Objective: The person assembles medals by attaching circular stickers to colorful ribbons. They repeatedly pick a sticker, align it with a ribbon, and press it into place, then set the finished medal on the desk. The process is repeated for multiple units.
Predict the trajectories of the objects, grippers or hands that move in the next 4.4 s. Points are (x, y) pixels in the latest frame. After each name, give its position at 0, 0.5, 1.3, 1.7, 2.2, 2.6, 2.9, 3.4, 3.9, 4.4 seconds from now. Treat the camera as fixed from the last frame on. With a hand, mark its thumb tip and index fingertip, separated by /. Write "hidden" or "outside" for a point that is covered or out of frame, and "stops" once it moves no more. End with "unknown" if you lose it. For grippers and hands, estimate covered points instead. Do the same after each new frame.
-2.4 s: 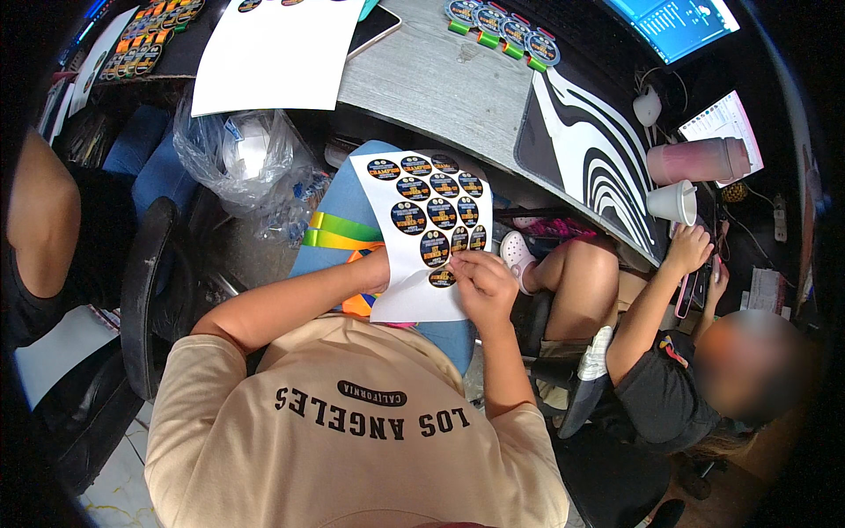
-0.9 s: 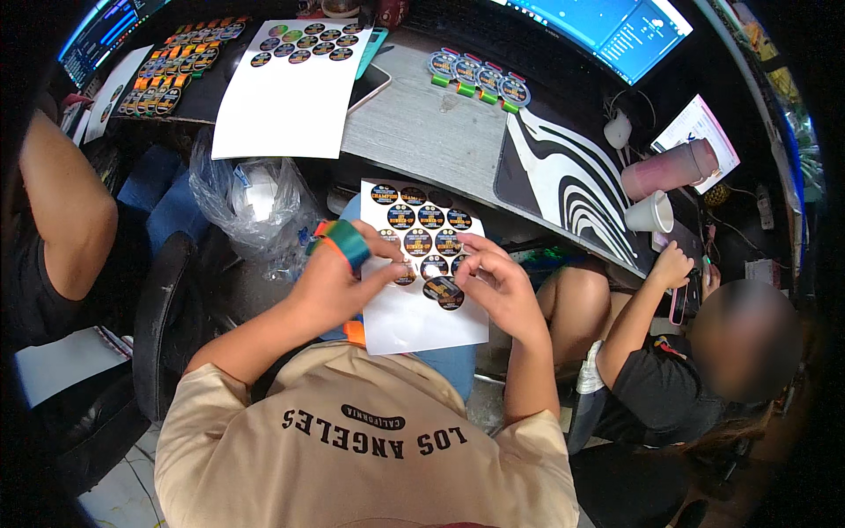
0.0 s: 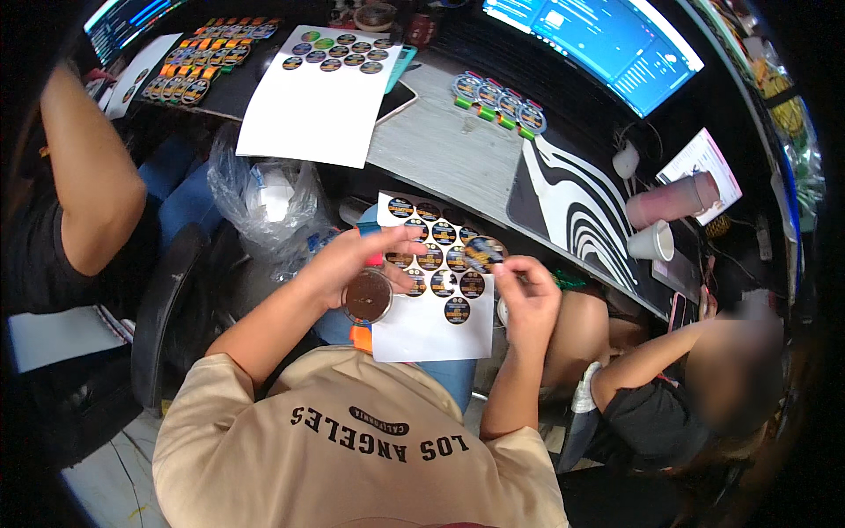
round medal with rainbow ribbon: (368, 294) (379, 315) (406, 301) (406, 300) (407, 301) (407, 302) (409, 305) (402, 288) (414, 281) (410, 291)
round black runner-up sticker: (485, 253) (461, 274) (411, 304) (409, 301) (409, 301) (408, 302) (410, 305) (402, 288) (415, 281) (410, 291)
left hand: (397, 230)/(416, 238) (374, 266)/(397, 277) (390, 238)/(439, 254) (393, 238)/(440, 253) (394, 238)/(441, 253) (393, 239)/(440, 253) (398, 243)/(441, 254) (384, 227)/(435, 236) (394, 219)/(443, 233) (391, 212)/(459, 259)
right hand: (496, 269)/(502, 267) (476, 286)/(483, 283) (433, 304)/(432, 300) (432, 304)/(434, 298) (434, 300)/(434, 295) (434, 302)/(435, 294) (429, 303)/(444, 302) (409, 330)/(425, 285) (415, 339)/(420, 304) (497, 288)/(460, 259)

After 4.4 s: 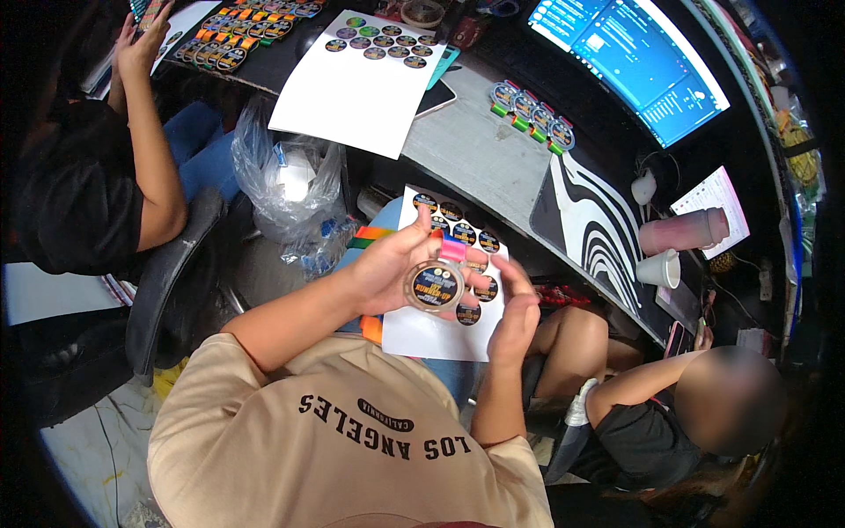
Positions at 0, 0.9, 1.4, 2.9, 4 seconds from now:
round medal with rainbow ribbon: (433, 286) (455, 402) (394, 403) (424, 378) (405, 357)
left hand: (425, 206)/(483, 262) (541, 347)/(551, 363) (646, 371)/(635, 382) (617, 335)/(569, 366) (622, 287)/(569, 323)
right hand: (520, 294)/(484, 261) (723, 237)/(716, 230) unknown

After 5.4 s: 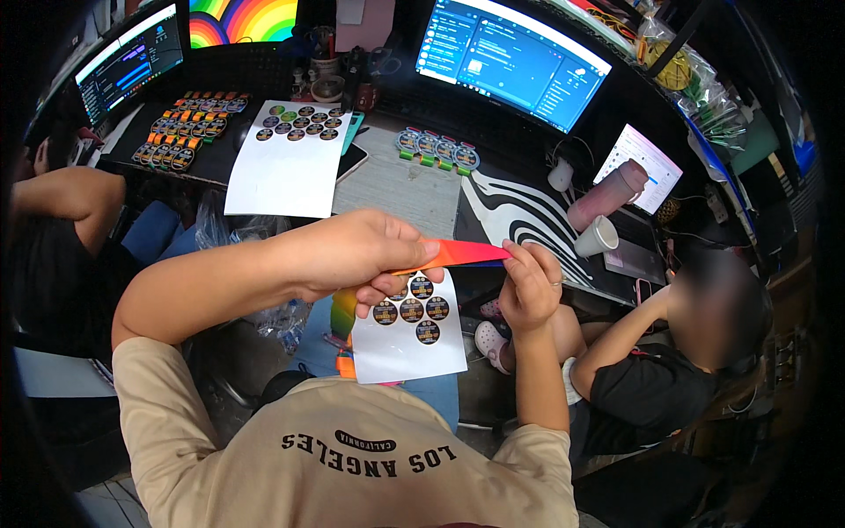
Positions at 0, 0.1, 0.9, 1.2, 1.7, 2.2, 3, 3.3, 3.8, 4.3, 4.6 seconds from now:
round medal with rainbow ribbon: (338, 343) (355, 329) (400, 291) (395, 302) (401, 306) (414, 303) (415, 329) (442, 321) (446, 260) (445, 254) (446, 252)
round black runner-up sticker: hidden hidden hidden (395, 302) hidden hidden (415, 329) (442, 321) (446, 260) (445, 254) (446, 252)
left hand: (441, 246)/(434, 285) (442, 245)/(435, 284) (451, 242)/(471, 209) (462, 221)/(476, 192) (449, 198)/(459, 172) (428, 239)/(460, 217) (435, 273)/(460, 271) (441, 299)/(462, 261) (435, 266)/(451, 228) (429, 274)/(444, 217) (430, 271)/(449, 217)
right hand: (512, 265)/(509, 259) (508, 262)/(506, 258) (425, 287)/(424, 276) (413, 292)/(417, 280) (418, 288)/(426, 281) (437, 289)/(424, 279) (483, 289)/(494, 297) (503, 270)/(495, 270) (465, 263)/(472, 243) (464, 256)/(470, 241) (464, 252)/(477, 232)

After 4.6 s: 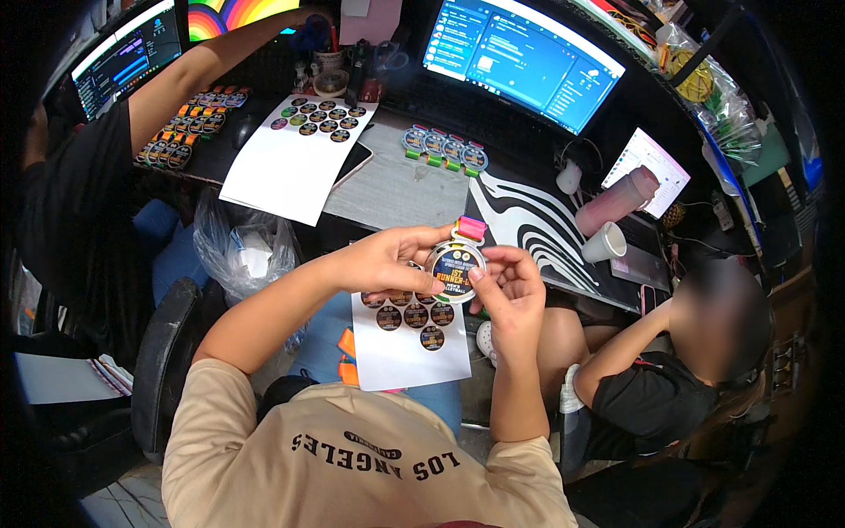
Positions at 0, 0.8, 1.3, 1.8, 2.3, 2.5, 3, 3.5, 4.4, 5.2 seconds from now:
round medal with rainbow ribbon: (456, 271) (507, 191) (494, 169) stops
round black runner-up sticker: (456, 271) (507, 191) (494, 169) stops
round medal with rainbow ribbon: hidden hidden hidden hidden hidden hidden hidden hidden (387, 363) (373, 320)
left hand: (438, 289)/(457, 229) (481, 231)/(488, 210) (501, 218)/(501, 190) (502, 214)/(497, 185) (502, 213)/(497, 184) (502, 213)/(496, 185) (488, 232)/(490, 212) (332, 331)/(323, 328) (330, 294)/(357, 297) (386, 315)/(402, 312)
right hand: (474, 270)/(487, 248) (515, 193)/(522, 188) (500, 172)/(504, 165) (498, 168)/(501, 164) (498, 167)/(499, 163) (499, 167)/(501, 164) (514, 175)/(521, 170) (414, 338)/(415, 329) (391, 352)/(368, 340) (414, 332)/(421, 323)

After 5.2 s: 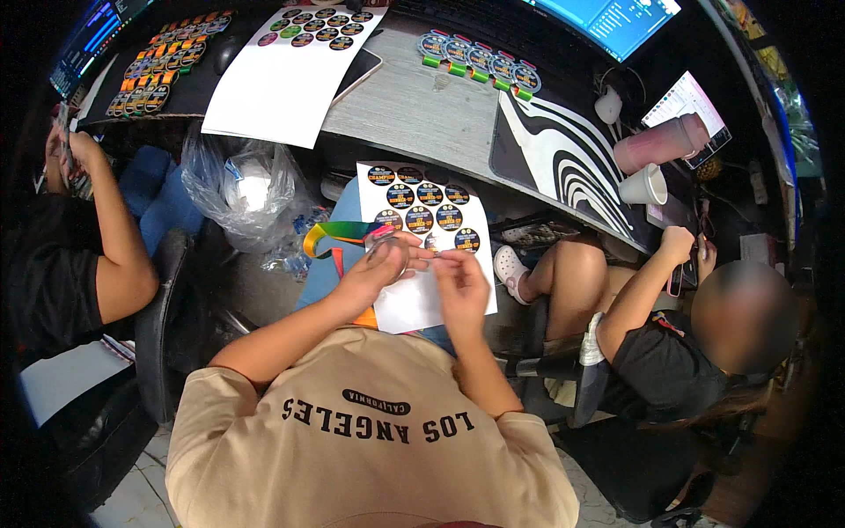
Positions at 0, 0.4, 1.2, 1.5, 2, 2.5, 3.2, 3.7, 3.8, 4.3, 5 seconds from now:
round medal with rainbow ribbon: (384, 255) (450, 231) (454, 223) (453, 223) (453, 221) (454, 219) (463, 212) stops
left hand: (399, 250)/(418, 244) (465, 236)/(474, 234) (470, 223)/(476, 229) (471, 224)/(476, 229) (471, 222)/(475, 228) (472, 219)/(473, 228) (481, 213)/(482, 220) stops
right hand: (431, 268)/(439, 257) (462, 270)/(472, 261) (461, 267)/(469, 264) (461, 268)/(469, 265) (462, 268)/(469, 266) (462, 265)/(466, 253) (466, 263)/(471, 249) (464, 259)/(470, 248) (464, 259)/(470, 249) stops

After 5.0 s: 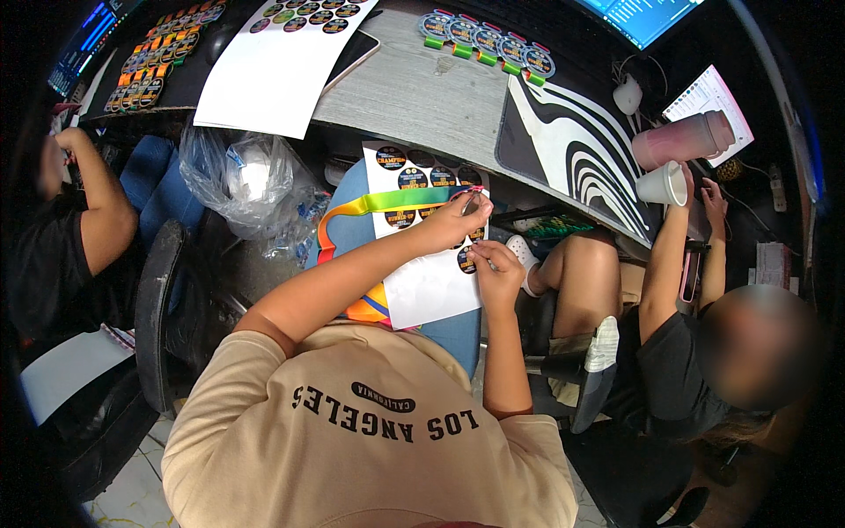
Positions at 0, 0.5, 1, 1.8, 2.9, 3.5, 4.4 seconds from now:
round medal with rainbow ribbon: (471, 205) (471, 205) (471, 208) (427, 225) (439, 240) (441, 240) (447, 244)
round black runner-up sticker: (469, 260) (468, 260) (475, 268) (492, 244) (442, 244) stops
left hand: (489, 206)/(488, 211) (490, 208)/(488, 212) (488, 208)/(486, 213) (405, 162)/(468, 207) (410, 178)/(474, 207) (411, 181)/(473, 209) (416, 189)/(476, 215)
right hand: (472, 253)/(475, 249) (474, 255)/(478, 249) (491, 269)/(493, 269) (508, 250)/(521, 228) (469, 245)/(509, 180) (471, 244)/(499, 185) (464, 245)/(487, 194)

